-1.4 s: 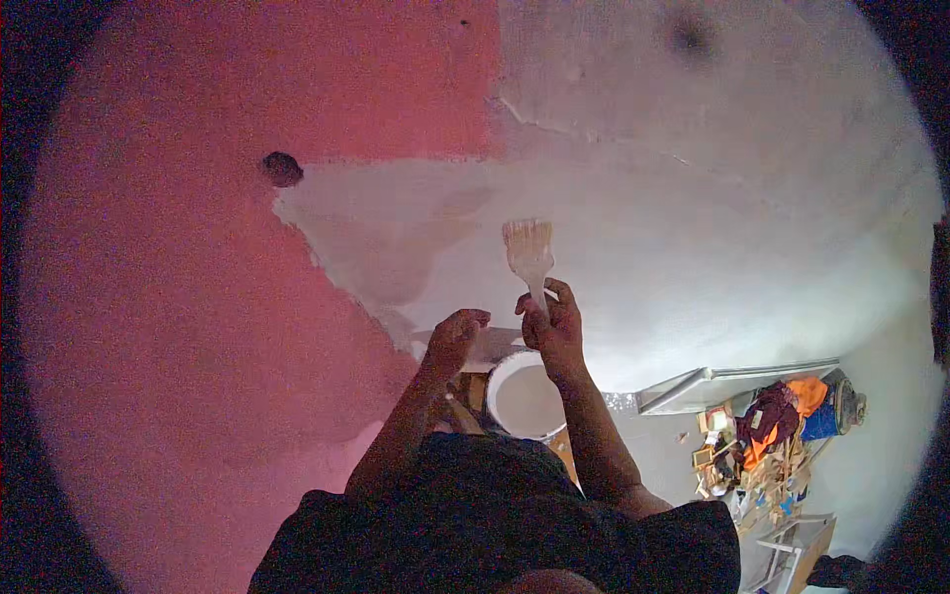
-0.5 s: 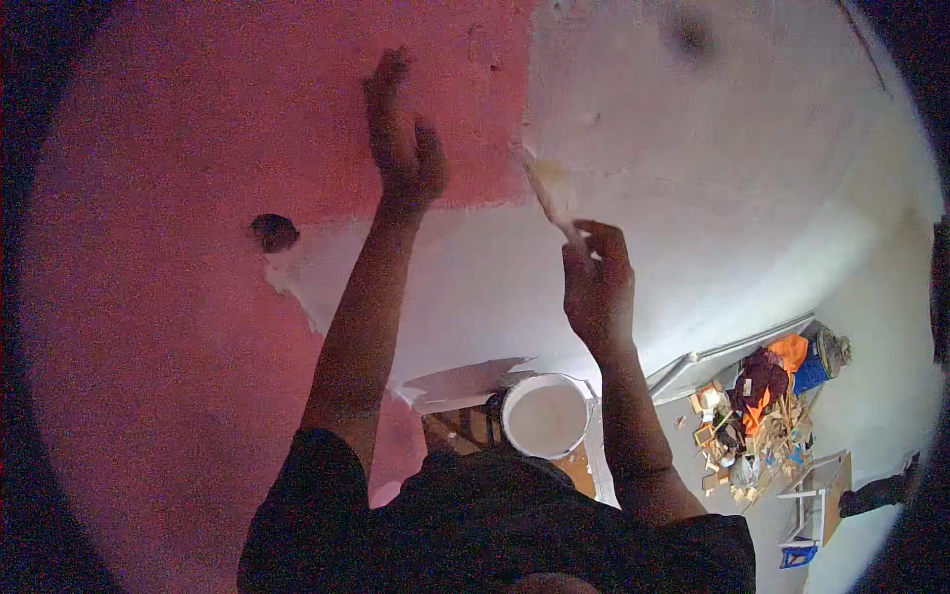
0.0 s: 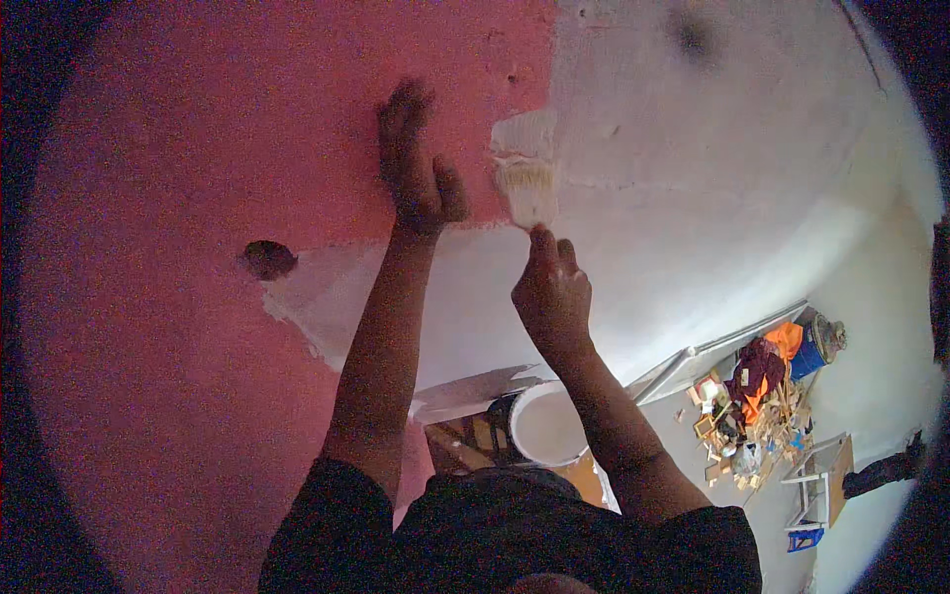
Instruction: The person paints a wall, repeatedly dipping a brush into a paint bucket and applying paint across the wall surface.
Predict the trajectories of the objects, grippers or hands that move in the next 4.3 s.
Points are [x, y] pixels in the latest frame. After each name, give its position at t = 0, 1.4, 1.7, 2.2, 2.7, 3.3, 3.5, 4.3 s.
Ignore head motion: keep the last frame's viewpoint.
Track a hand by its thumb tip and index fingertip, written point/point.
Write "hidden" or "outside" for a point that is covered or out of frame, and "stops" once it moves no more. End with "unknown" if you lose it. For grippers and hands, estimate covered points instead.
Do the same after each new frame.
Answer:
wide flat paintbrush: [530, 208] [541, 213] [585, 11] [527, 288] [569, 93] [540, 243] [555, 128] [552, 169]
left hand: [438, 152]/[425, 96] [456, 136]/[459, 90] [456, 143]/[463, 96] [465, 146]/[466, 95] [464, 140]/[469, 92] [464, 145]/[473, 92] [480, 155]/[491, 103] [471, 159]/[482, 115]
right hand: [536, 269]/[538, 234] [565, 229]/[569, 226] [617, 60]/[617, 63] [545, 292]/[548, 287] [596, 136]/[603, 148] [559, 254]/[565, 254] [584, 143]/[593, 134] [586, 205]/[583, 180]

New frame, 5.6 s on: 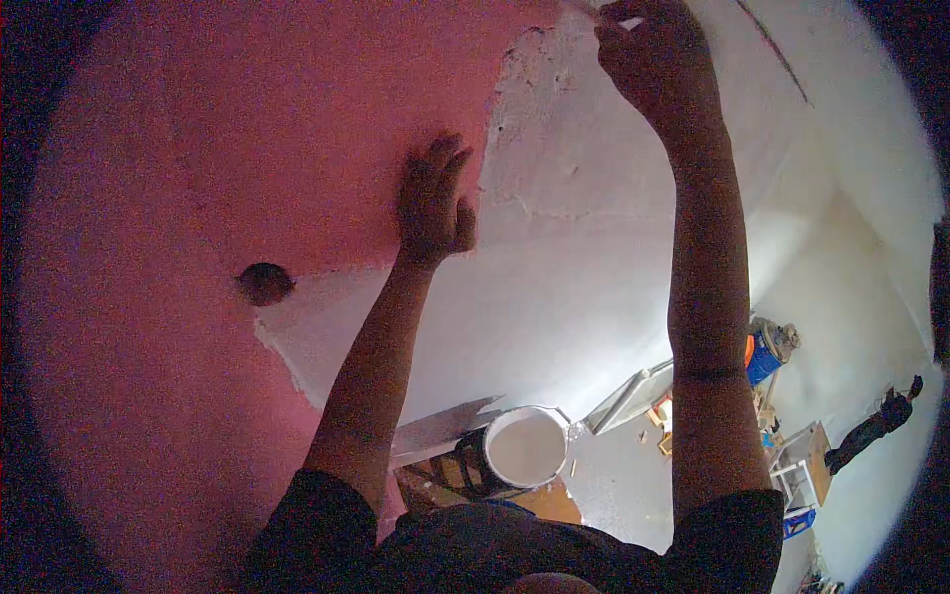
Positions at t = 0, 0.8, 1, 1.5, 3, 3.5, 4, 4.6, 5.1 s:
wide flat paintbrush: [594, 13] [539, 130] [562, 36] [513, 301] [525, 183] [499, 260] [533, 419] [519, 477] [502, 470]
left hand: [466, 197]/[466, 151] [460, 194]/[468, 150] [461, 196]/[467, 151] [466, 200]/[475, 154] [470, 191]/[466, 145] [469, 197]/[461, 150] [466, 366]/[466, 344] [498, 487]/[500, 483] [519, 504]/[514, 497]
right hand: [618, 37]/[616, 29] [563, 150]/[564, 142] [579, 66]/[581, 57] [524, 314]/[524, 306] [554, 189]/[566, 184] [510, 302]/[509, 283] [540, 429]/[541, 430] [521, 495]/[520, 487] [503, 471]/[499, 477]

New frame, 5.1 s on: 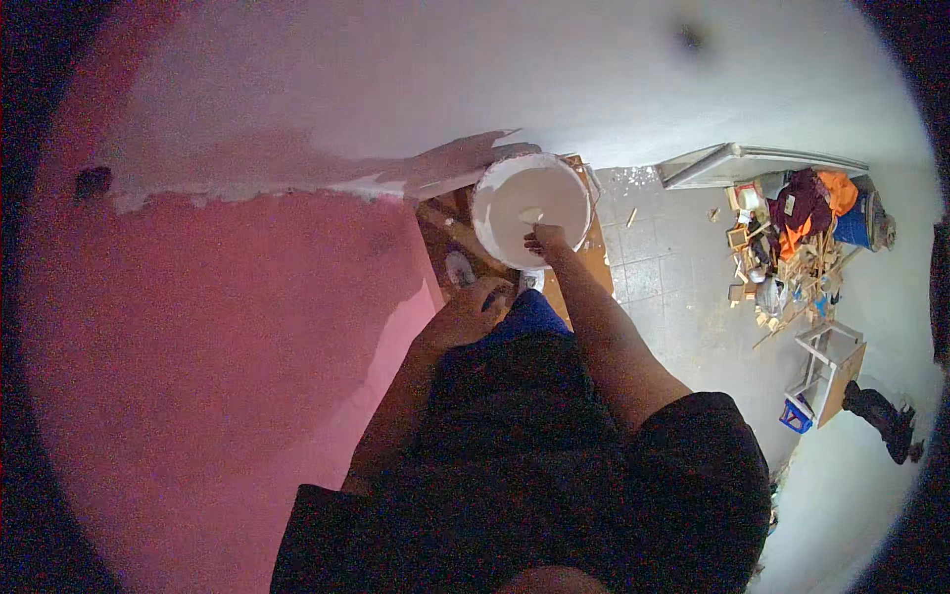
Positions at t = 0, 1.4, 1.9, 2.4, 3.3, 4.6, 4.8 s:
wide flat paintbrush: [533, 221] [542, 213] [581, 228] [570, 231] [540, 185] [586, 40] outside
left hand: [503, 300]/[505, 284] [490, 292]/[492, 276] [518, 265]/[518, 253] [521, 257]/[520, 240] [524, 251]/[531, 246] [464, 191]/[482, 165] [384, 143]/[401, 108]
right hand: [533, 223]/[528, 229] [549, 239]/[554, 231] [584, 256]/[583, 245] [583, 260]/[580, 251] [550, 216]/[541, 219] [606, 103]/[606, 94] [573, 40]/[579, 7]

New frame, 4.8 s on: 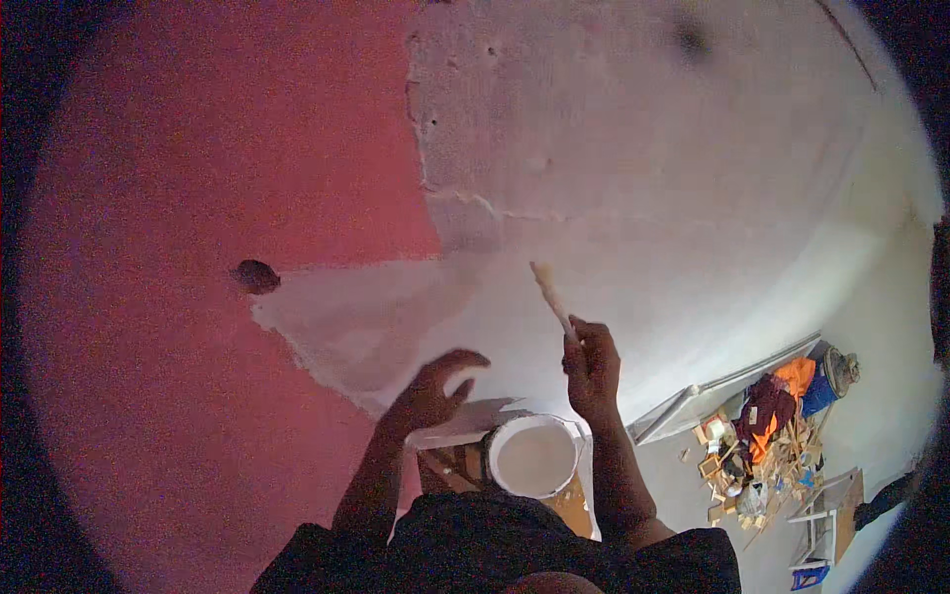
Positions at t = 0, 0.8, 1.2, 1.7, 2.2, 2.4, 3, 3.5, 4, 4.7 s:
wide flat paintbrush: [557, 304] [496, 133] [504, 99] [492, 9] [513, 216] [519, 85] [514, 195] [467, 90] [465, 126] [466, 38]
left hand: [467, 381]/[481, 364] [356, 77]/[364, 34] [386, 63]/[382, 27] [382, 77]/[367, 34] [399, 107]/[392, 64] [399, 103]/[390, 66] [401, 129]/[397, 92] [405, 131]/[396, 93] [393, 134]/[387, 95] [398, 134]/[387, 96]
right hand: [569, 339]/[572, 322] [507, 199]/[515, 158] [531, 100]/[552, 94] [508, 43]/[527, 38] [537, 230]/[546, 228] [554, 90]/[576, 83] [531, 239]/[539, 220] [492, 97]/[514, 87] [478, 189]/[474, 162] [484, 66]/[505, 40]

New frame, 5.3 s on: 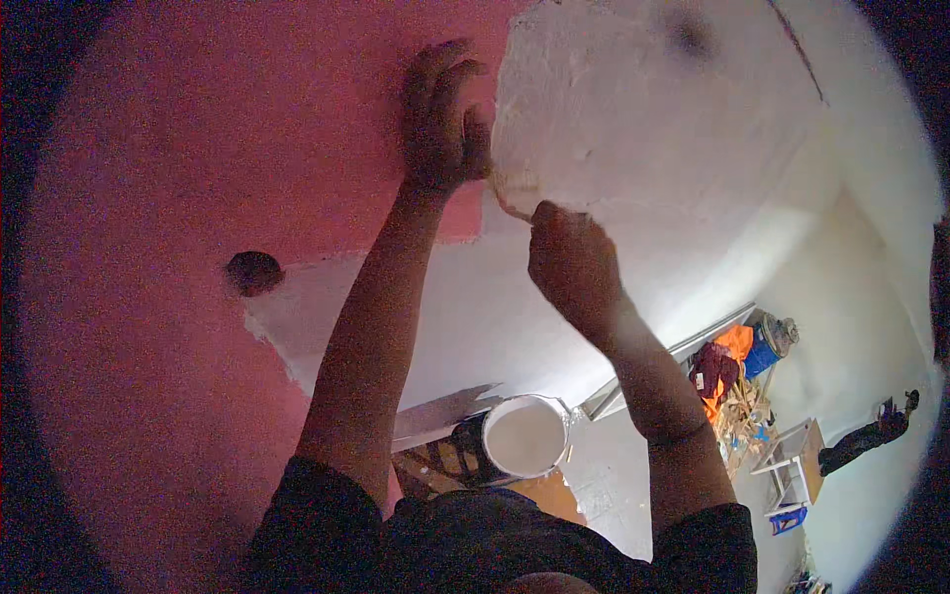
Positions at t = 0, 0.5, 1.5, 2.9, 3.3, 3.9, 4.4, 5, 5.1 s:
wide flat paintbrush: [521, 200] [539, 59] [521, 233] [626, 98] [573, 218] [582, 22] [555, 98] [581, 4] outside
left hand: [485, 103]/[483, 68] [481, 107]/[480, 70] [475, 99]/[478, 65] [481, 114]/[480, 75] [486, 117]/[496, 80] [490, 125]/[504, 87] [487, 127]/[496, 90] stops
right hand: [548, 230]/[549, 224] [562, 67]/[579, 57] [540, 238]/[546, 239] [631, 124]/[643, 123] [576, 249]/[580, 244] [613, 37]/[623, 27] [570, 149]/[566, 133] [623, 5]/[643, 9] outside/[643, 1]

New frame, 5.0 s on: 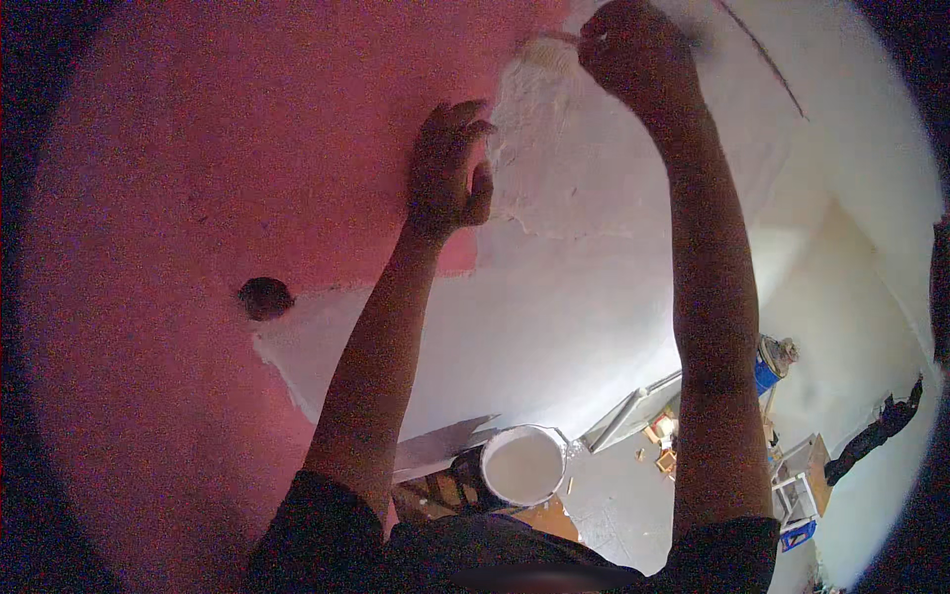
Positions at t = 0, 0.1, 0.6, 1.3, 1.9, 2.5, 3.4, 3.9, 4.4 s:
wide flat paintbrush: [558, 43] [563, 36] [514, 204] [533, 179] [479, 336] [542, 207] [562, 254] [515, 398] [513, 487]
left hand: [479, 165]/[486, 129] [478, 165]/[484, 130] [467, 170]/[462, 135] [465, 167]/[462, 132] [407, 289]/[410, 260] [484, 374]/[492, 363] [529, 386]/[529, 378] [502, 411]/[505, 411] [489, 476]/[494, 481]
right hand: [595, 41]/[614, 43] [587, 34]/[614, 35] [523, 259]/[521, 229] [549, 209]/[552, 204] [488, 352]/[488, 363] [563, 212]/[545, 232] [567, 257]/[556, 276] [520, 429]/[517, 422] [513, 506]/[512, 499]

